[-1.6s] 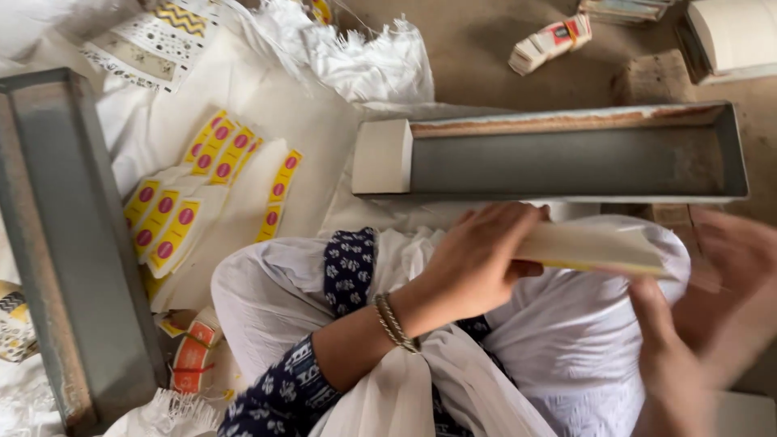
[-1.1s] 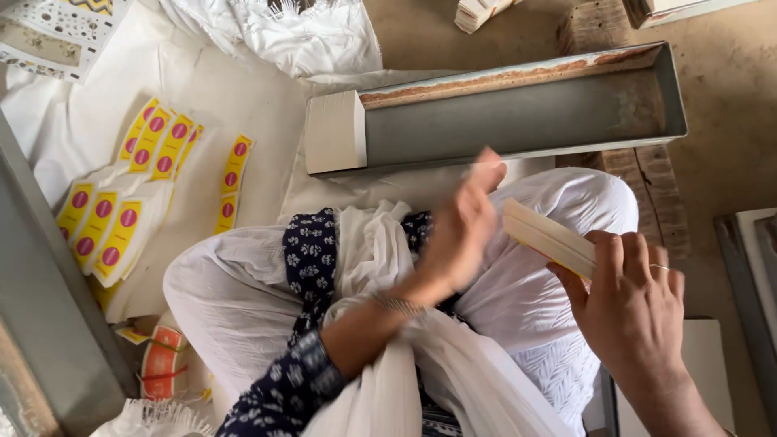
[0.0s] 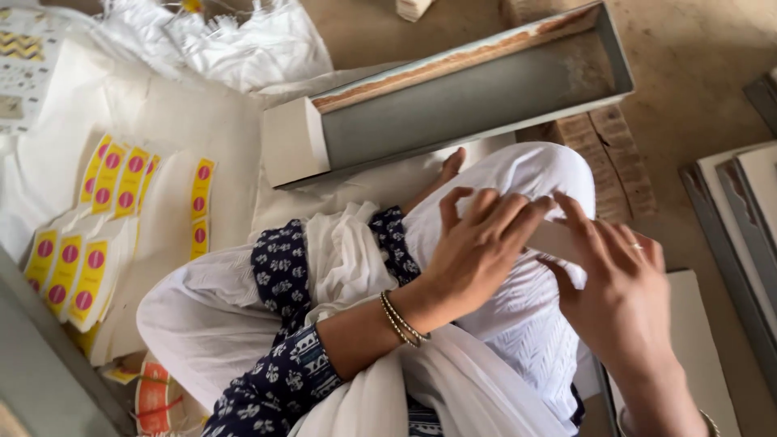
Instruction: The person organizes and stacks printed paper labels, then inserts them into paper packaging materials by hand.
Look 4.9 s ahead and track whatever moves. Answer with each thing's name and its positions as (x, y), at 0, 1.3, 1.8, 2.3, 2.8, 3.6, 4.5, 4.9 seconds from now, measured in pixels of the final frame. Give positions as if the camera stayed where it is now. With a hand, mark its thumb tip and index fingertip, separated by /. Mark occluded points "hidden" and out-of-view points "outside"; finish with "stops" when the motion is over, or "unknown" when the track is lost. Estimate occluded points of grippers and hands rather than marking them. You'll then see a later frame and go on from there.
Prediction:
thin stack of yellow printed labels: (552, 237) (543, 236) (353, 112) (321, 141) (319, 148) (318, 146) (334, 141) (334, 141)
left hand: (522, 236)/(549, 206) (502, 232)/(508, 186) (267, 152)/(242, 123) (285, 160)/(257, 136) (318, 187)/(292, 144) (312, 184)/(288, 146) (104, 283)/(53, 286) (102, 310)/(71, 296)
right hand: (558, 269)/(590, 203) (544, 254)/(556, 206) (340, 115)/(359, 103) (300, 144)/(322, 133) (313, 141)/(312, 118) (317, 148)/(316, 119) (315, 142)/(317, 106) (313, 142)/(310, 104)

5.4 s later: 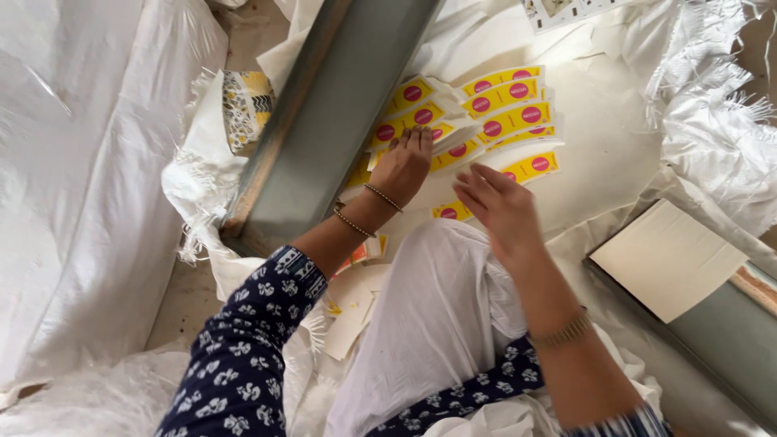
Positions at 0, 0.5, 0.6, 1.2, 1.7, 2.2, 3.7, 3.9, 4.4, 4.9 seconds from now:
thick stack of yellow printed labels: (415, 129) (439, 149) (438, 152) (446, 137) (621, 389) outside outside outside outside outside
small bundle of yellow printed labels: (404, 96) (404, 96) (421, 103) (390, 108) (563, 321) outside (598, 353) outside (545, 212) (598, 261)
left hand: (421, 154)/(424, 127) (423, 135)/(412, 120) (413, 111)/(402, 90) (405, 114)/(398, 105) (587, 325)/(582, 292) outside (565, 346)/(573, 341) (675, 393)/(686, 400) (538, 206)/(523, 209) (665, 337)/(672, 371)
right hand: (476, 179)/(471, 167) (444, 142)/(441, 141) (448, 151)/(454, 135) (455, 123)/(463, 101) (621, 372)/(633, 343) outside outside outside outside outside/(756, 421)

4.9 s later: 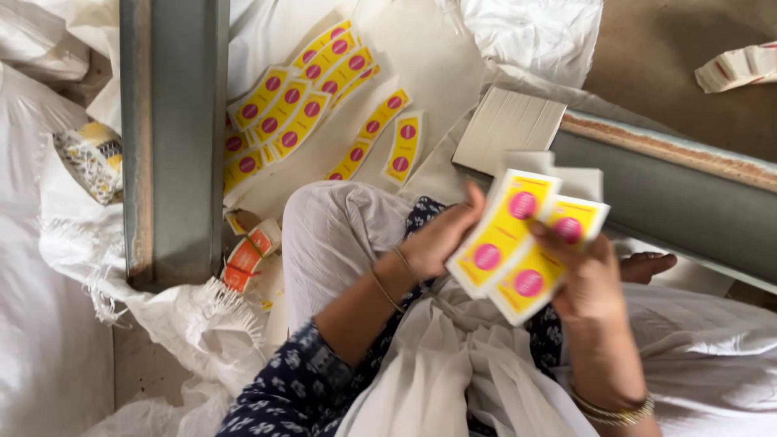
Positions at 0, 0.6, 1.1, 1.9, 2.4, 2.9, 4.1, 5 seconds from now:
thick stack of yellow printed labels: (529, 240) (543, 226) (505, 241) outside outside outside outside outside
small bundle of yellow printed labels: (404, 148) (404, 148) (404, 148) (404, 148) (417, 118) (429, 115) stops
left hand: (468, 182)/(499, 208) (547, 277)/(498, 212) (502, 240)/(493, 218) (502, 178)/(504, 155) (438, 135)/(403, 124) (436, 100)/(417, 131) (712, 325)/(776, 296) outside
right hand: (543, 226)/(548, 208) (535, 256)/(564, 233) (528, 228)/(521, 210) outside unknown

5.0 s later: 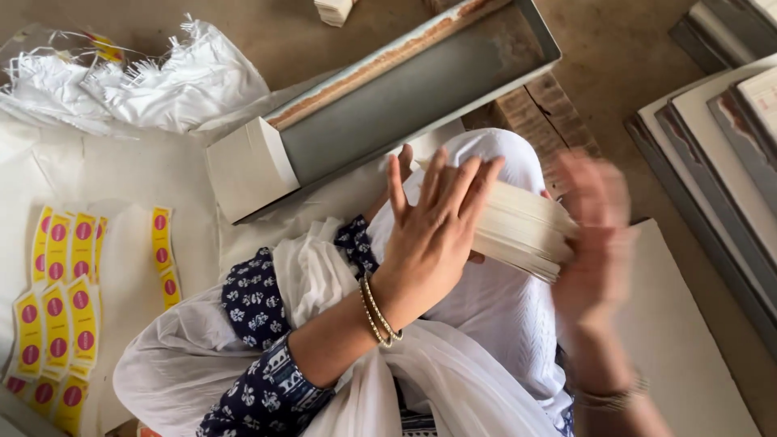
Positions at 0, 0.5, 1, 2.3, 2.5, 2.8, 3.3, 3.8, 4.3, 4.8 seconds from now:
thick stack of yellow printed labels: (516, 227) (508, 223) (487, 214) (482, 218) (482, 214) (487, 220) (520, 228) (515, 218) (492, 208) (489, 213)
left hand: (460, 215)/(490, 155) (483, 224)/(513, 181) (354, 194)/(400, 148) (386, 194)/(425, 134) (377, 221)/(401, 157) (406, 242)/(420, 172) (494, 226)/(518, 185) (500, 230)/(543, 178) (472, 217)/(492, 165) (460, 233)/(447, 139)
right hand: (637, 231)/(614, 162) (496, 305)/(601, 171) (485, 257)/(529, 172) (485, 263)/(524, 191) (483, 257)/(525, 178) (492, 254)/(528, 177) (593, 258)/(618, 164) (665, 222)/(608, 152) (484, 257)/(538, 165) (477, 249)/(522, 179)

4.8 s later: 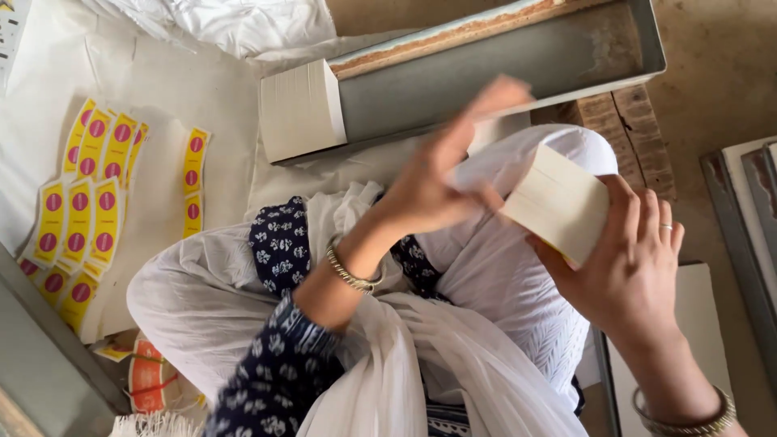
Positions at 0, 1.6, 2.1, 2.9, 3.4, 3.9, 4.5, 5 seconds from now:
thick stack of yellow printed labels: (559, 206) (480, 117) (337, 89) (311, 108) (321, 93) (321, 91) (326, 89) (328, 89)
left hand: (526, 220)/(543, 116) (447, 111)/(435, 28) (276, 141)/(246, 114) (312, 155)/(307, 112) (327, 157)/(309, 99) (339, 163)/(316, 104) (362, 151)/(345, 91) (344, 142)/(306, 91)
right hand: (533, 241)/(608, 177) (483, 136)/(510, 100) (355, 99)/(405, 87) (361, 89)/(376, 80) (344, 81)/(359, 66) (350, 82)/(361, 72) (350, 94)/(348, 87) (347, 97)/(352, 81)

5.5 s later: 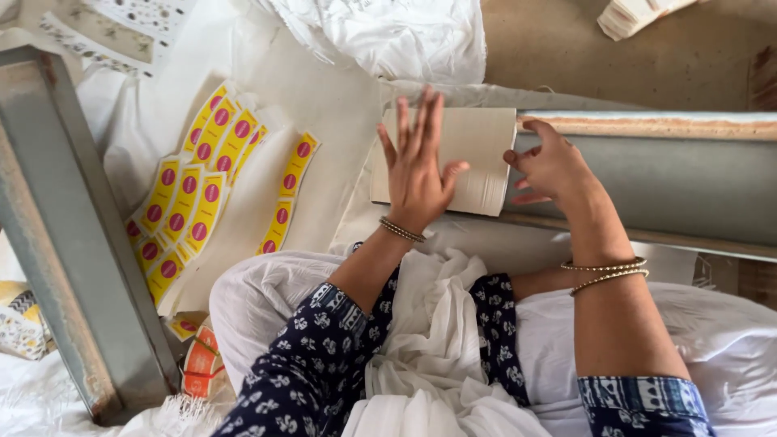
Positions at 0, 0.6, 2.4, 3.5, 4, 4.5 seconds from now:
thick stack of yellow printed labels: (488, 161) (490, 156) (509, 140) stops
fanned bunch of yellow printed labels: (195, 208) (195, 208) (204, 195) (187, 207) (173, 218) (206, 216)
left hand: (479, 166)/(446, 102) (481, 183)/(469, 126) (240, 222)/(212, 192) (223, 214)/(220, 198) (224, 221)/(206, 199) (190, 195)/(204, 195)
right hand: (504, 156)/(521, 125) (499, 161)/(513, 118) (434, 211)/(435, 156) (348, 283)/(347, 239) (224, 203)/(213, 199) (216, 213)/(214, 195)

